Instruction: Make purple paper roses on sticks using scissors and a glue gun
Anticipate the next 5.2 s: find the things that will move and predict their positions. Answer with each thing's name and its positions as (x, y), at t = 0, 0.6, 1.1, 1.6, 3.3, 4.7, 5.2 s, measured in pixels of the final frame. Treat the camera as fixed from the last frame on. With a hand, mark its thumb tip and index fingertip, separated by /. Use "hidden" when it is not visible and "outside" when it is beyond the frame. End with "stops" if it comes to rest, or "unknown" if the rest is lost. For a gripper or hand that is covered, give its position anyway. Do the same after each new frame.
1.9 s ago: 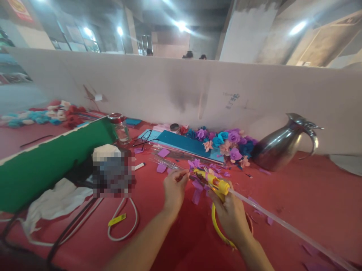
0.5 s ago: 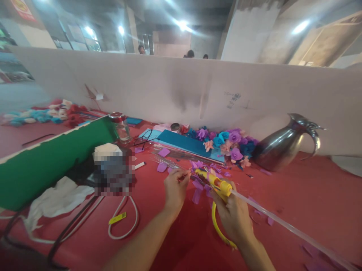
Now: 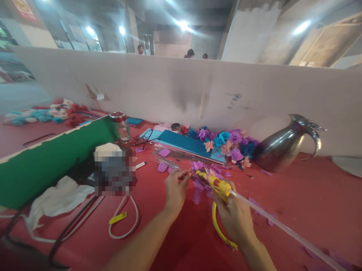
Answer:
yellow hot glue gun: (219, 186) (234, 182) (262, 185) (267, 195) stops
purple paper rose on a stick: (197, 166) (196, 163) (191, 171) (194, 176) (194, 171) (192, 170) (190, 169)
yellow-handled scissors: (215, 209) (215, 209) (215, 209) (215, 209) (217, 220) (224, 225) (227, 228)
purple paper petal: hidden hidden hidden hidden (210, 200) (214, 203) (217, 207)
left hand: (189, 174)/(193, 174) (189, 172)/(190, 170) (194, 177)/(188, 172) (193, 176)/(190, 172) (196, 177)/(195, 170) (192, 173)/(190, 167) (191, 172)/(190, 166)
right hand: (215, 191)/(214, 190) (225, 186)/(224, 186) (255, 186)/(257, 196) (240, 200)/(239, 202) (210, 223)/(205, 198) (224, 227)/(209, 203) (237, 232)/(214, 213)

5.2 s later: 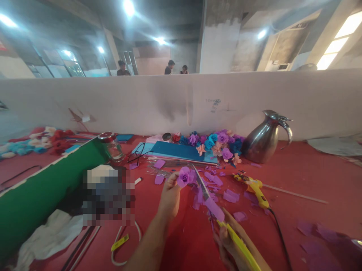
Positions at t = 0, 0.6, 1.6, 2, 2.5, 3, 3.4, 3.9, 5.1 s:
purple paper rose on a stick: (186, 177) (185, 178) (187, 172) (194, 172) (207, 173) (203, 177) stops
yellow-handled scissors: (226, 227) (235, 226) (239, 217) (241, 213) stops
purple paper petal: (215, 209) (222, 210) (201, 184) (199, 186) (207, 182) (204, 184) stops
left hand: (187, 180)/(185, 174) (186, 181)/(186, 177) (191, 180)/(188, 177) (197, 184)/(192, 180) (209, 186)/(204, 181) (207, 188)/(204, 187) (204, 183)/(204, 186) (204, 183)/(203, 186) (207, 186)/(208, 184)
right hand: (234, 229)/(214, 215) (234, 231)/(221, 213) (210, 188)/(202, 183) (199, 190)/(197, 186) (210, 180)/(207, 181) (206, 182)/(205, 185) (206, 183)/(205, 184) (207, 183)/(206, 186) (206, 183)/(206, 182)

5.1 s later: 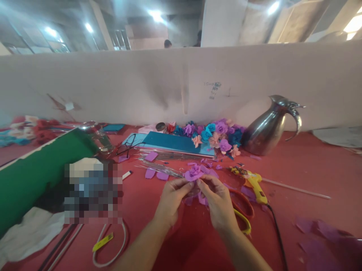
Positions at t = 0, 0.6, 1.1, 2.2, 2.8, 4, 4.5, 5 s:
purple paper rose on a stick: (193, 173) (187, 176) (187, 178) (179, 171) (149, 160) (153, 159) (138, 157) (146, 159)
left hand: (199, 185)/(199, 181) (193, 184)/(193, 177) (184, 179)/(185, 176) (185, 176)/(185, 174) (159, 167)/(159, 173) (153, 173)/(157, 174) (139, 169)/(145, 170) (145, 176)/(149, 174)
right hand: (198, 181)/(198, 179) (194, 188)/(194, 182) (195, 187)/(193, 183) (194, 187)/(194, 183) (198, 192)/(191, 194) (218, 177)/(215, 175) (202, 187)/(199, 185) (177, 192)/(172, 192)

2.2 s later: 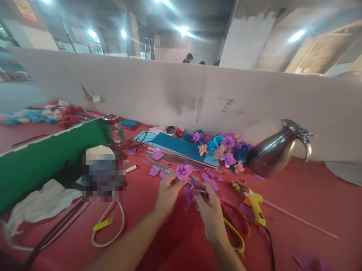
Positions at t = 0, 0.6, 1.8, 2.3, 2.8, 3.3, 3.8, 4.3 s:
purple paper rose on a stick: (183, 172) (158, 157) (160, 157) (147, 152) (154, 156) (154, 157) (157, 158) (158, 157)
left hand: (188, 178)/(188, 176) (167, 165)/(165, 171) (158, 170)/(161, 172) (146, 164)/(151, 166) (150, 172)/(154, 170) (152, 172)/(157, 171) (156, 171)/(159, 174) (159, 172)/(160, 175)
right hand: (195, 190)/(195, 187) (198, 196)/(191, 197) (220, 186)/(217, 184) (203, 192)/(200, 190) (178, 192)/(172, 192) (171, 182)/(169, 185) (173, 180)/(170, 180) (171, 180)/(169, 180)

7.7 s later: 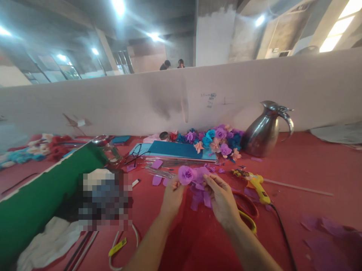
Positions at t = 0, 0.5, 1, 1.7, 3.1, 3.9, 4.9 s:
purple paper rose on a stick: (186, 175) (182, 167) (187, 173) (191, 175) (184, 172) (178, 173) (194, 176)
purple paper petal: (200, 176) (200, 173) (201, 175) (201, 174) (196, 180) (190, 185) (204, 180)
left hand: (191, 179)/(194, 178) (189, 177)/(189, 181) (194, 181)/(194, 181) (197, 181)/(198, 180) (187, 179)/(188, 179) (184, 176)/(183, 172) (196, 186)/(193, 185)
right hand: (205, 177)/(205, 179) (206, 176)/(205, 178) (204, 177)/(203, 180) (205, 176)/(201, 179) (200, 182)/(197, 183) (189, 196)/(182, 194) (202, 186)/(200, 180)

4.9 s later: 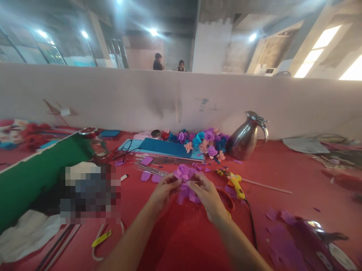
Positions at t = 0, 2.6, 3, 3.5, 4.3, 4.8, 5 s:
yellow hot glue gun: (236, 183) (189, 191) (188, 192) (189, 189) (190, 189) (188, 192) (191, 187)
purple paper rose on a stick: (183, 173) (166, 173) (167, 173) stops
purple paper petal: (191, 176) (168, 190) stops
left hand: (184, 181)/(181, 181) (169, 190)/(166, 190) (169, 191)/(167, 192) (168, 194)/(167, 191) stops
right hand: (189, 181)/(188, 177) (189, 198)/(192, 200) (186, 200)/(189, 199) (188, 197)/(190, 196) (189, 196)/(191, 194) (188, 198)/(190, 198) (190, 195)/(192, 193)

